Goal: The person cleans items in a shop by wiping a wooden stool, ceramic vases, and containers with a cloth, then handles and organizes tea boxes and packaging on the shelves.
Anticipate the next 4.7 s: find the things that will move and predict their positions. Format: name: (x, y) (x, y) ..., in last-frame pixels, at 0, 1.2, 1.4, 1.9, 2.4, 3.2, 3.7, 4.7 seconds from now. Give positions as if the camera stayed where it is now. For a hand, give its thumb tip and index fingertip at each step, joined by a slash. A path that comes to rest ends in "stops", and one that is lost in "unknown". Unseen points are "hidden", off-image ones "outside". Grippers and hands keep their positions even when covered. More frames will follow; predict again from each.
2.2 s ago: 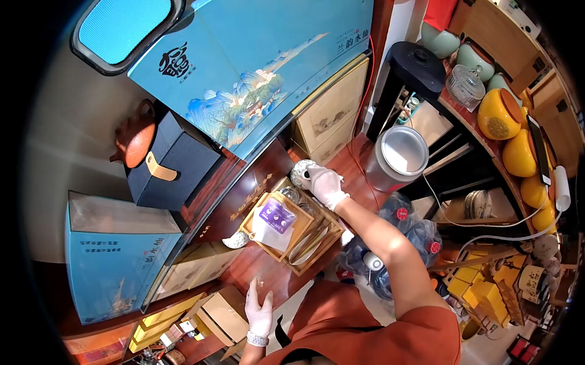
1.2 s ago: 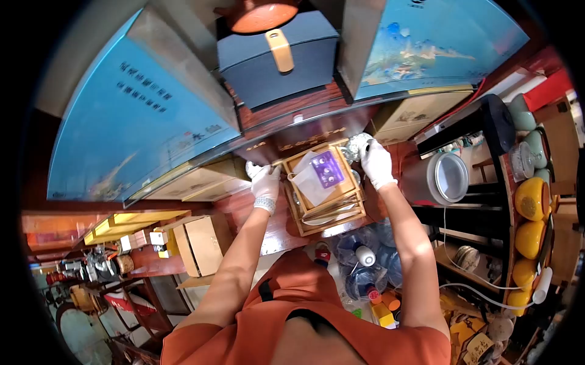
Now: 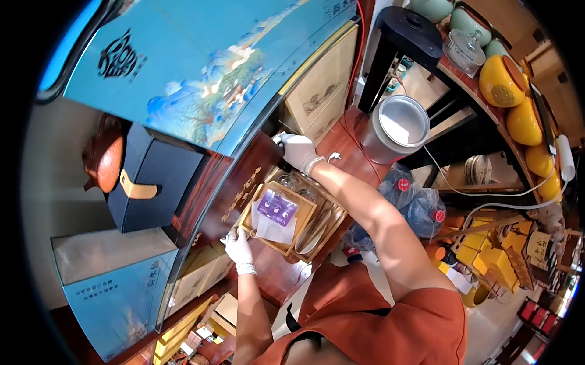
white patterned ceramic vase: (229, 239) (226, 239) (226, 239) (227, 239) (235, 238) (237, 243) (239, 237) (240, 235)
left hand: (240, 228)/(239, 228) (240, 231)/(231, 227) (237, 229)/(235, 226) (238, 232)/(240, 226) (250, 225)/(245, 225) (239, 255)/(225, 249) (239, 232)/(232, 240) (232, 230)/(228, 236)
right hand: (283, 145)/(282, 142) (291, 151)/(292, 148) (303, 172)/(300, 168) (294, 172)/(286, 164) (290, 171)/(283, 164) (369, 218)/(364, 214) (396, 238)/(391, 237) (376, 232)/(376, 224)

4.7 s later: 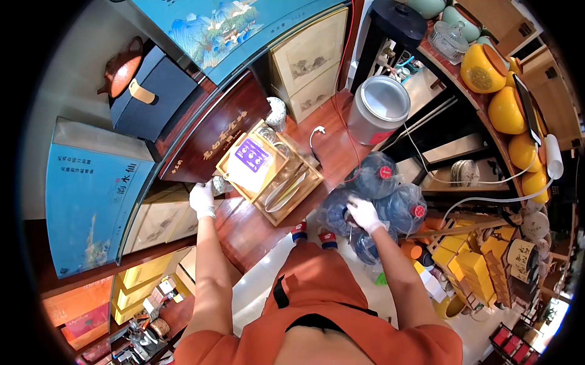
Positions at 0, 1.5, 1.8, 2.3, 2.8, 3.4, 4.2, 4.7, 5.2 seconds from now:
silver canister with red label: (378, 109) (378, 110) (373, 108) (353, 91) (353, 92) (391, 105) (373, 96) (357, 90) (355, 94)
dark brown cloth: hidden hidden (393, 132) (361, 111) (378, 115) (394, 125) (369, 111) (354, 109) (367, 135)
left hand: (210, 179)/(206, 185) (279, 265)/(276, 254) (267, 279)/(262, 268) (264, 281)/(258, 272) (268, 285)/(262, 275) (268, 284)/(262, 275) (272, 287)/(266, 279) (270, 285)/(263, 277) (274, 311)/(268, 305)
right hand: (348, 205)/(350, 198) (407, 121)/(410, 129) (394, 100)/(396, 109) (369, 81)/(372, 92) (374, 85)/(379, 95) (407, 107)/(405, 113) (381, 103)/(381, 103) (367, 95)/(367, 97) (374, 112)/(360, 116)

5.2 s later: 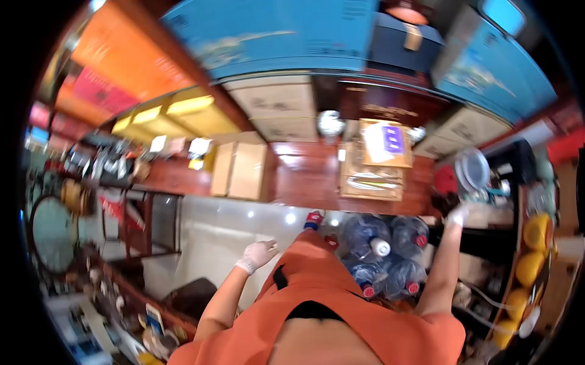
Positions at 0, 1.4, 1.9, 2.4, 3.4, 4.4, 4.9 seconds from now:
dark brown cloth: (444, 204) (267, 232) (238, 245) (324, 331) hidden (246, 238) (221, 178)
brown cardboard box: (242, 170) (255, 187) (257, 187) (348, 273) (436, 237) stops
left hand: (278, 251)/(274, 242) (216, 179)/(203, 151) (230, 172)/(226, 167) (338, 264)/(332, 255) (435, 236)/(446, 224) (242, 224)/(265, 230) (192, 192)/(183, 183)
right hand: (463, 196)/(452, 190) (263, 226)/(270, 222) (245, 228)/(253, 233) (343, 328)/(338, 324) (454, 268)/(443, 270) (246, 235)/(249, 226) (202, 167)/(209, 142)

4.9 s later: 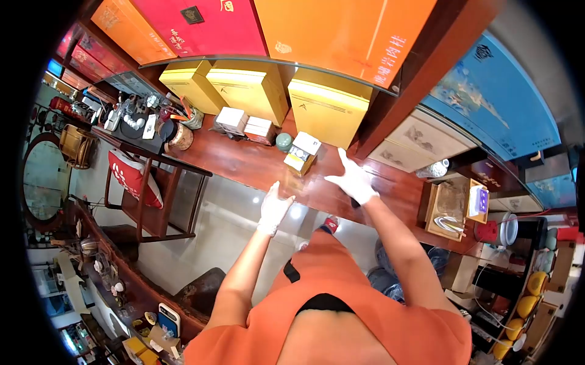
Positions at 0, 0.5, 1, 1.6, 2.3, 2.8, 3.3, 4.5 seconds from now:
dark brown cloth: (355, 200) (354, 249) (352, 290) (353, 353) (370, 349) (392, 348) hidden (407, 340)
yellow box with white labels: (300, 159) (302, 151) (317, 176) (379, 291) (456, 276) (446, 280) (455, 285) (457, 289)
small black and white tea box: (305, 144) (311, 144) (365, 273) (366, 342) (381, 345) (403, 341) (414, 337) (414, 334)
left hand: (295, 200)/(277, 183) (306, 167)/(285, 146) (307, 178)/(310, 170) (383, 290)/(379, 287) (463, 275)/(457, 272) (454, 277)/(447, 273) (459, 286)/(452, 280) (460, 286)/(450, 281)
right hand: (329, 179)/(343, 151) (304, 151)/(317, 138) (356, 276)/(362, 278) (361, 345)/(358, 347) (382, 344)/(377, 350) (402, 341)/(398, 346) (412, 337)/(411, 340) (414, 335)/(413, 337)

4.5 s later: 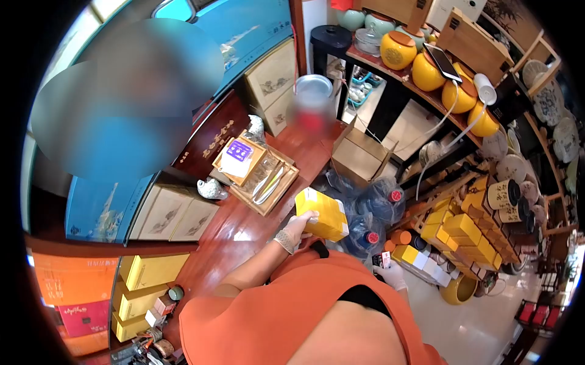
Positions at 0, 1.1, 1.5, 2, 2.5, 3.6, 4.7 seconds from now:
dark brown cloth: (379, 276) (366, 310) (366, 312) (391, 320) (397, 338) (424, 295) hidden
yellow box with white labels: (322, 214) (298, 137) (315, 145) (420, 234) (439, 225) (440, 219) hidden
small black and white tea box: (381, 261) (379, 294) (378, 297) (400, 306) (404, 328) (431, 285) (438, 229)
left hand: (316, 213)/(315, 215) (305, 137)/(294, 142) (309, 138)/(304, 143) (400, 238)/(396, 230) (427, 234)/(420, 226) (433, 252)/(428, 251) (445, 219)/(447, 211)
right hand: (376, 268)/(383, 264) (369, 297)/(377, 302) (368, 299)/(375, 306) (394, 311)/(399, 313) (400, 331)/(402, 334) (425, 287)/(429, 290) (435, 229)/(432, 230)

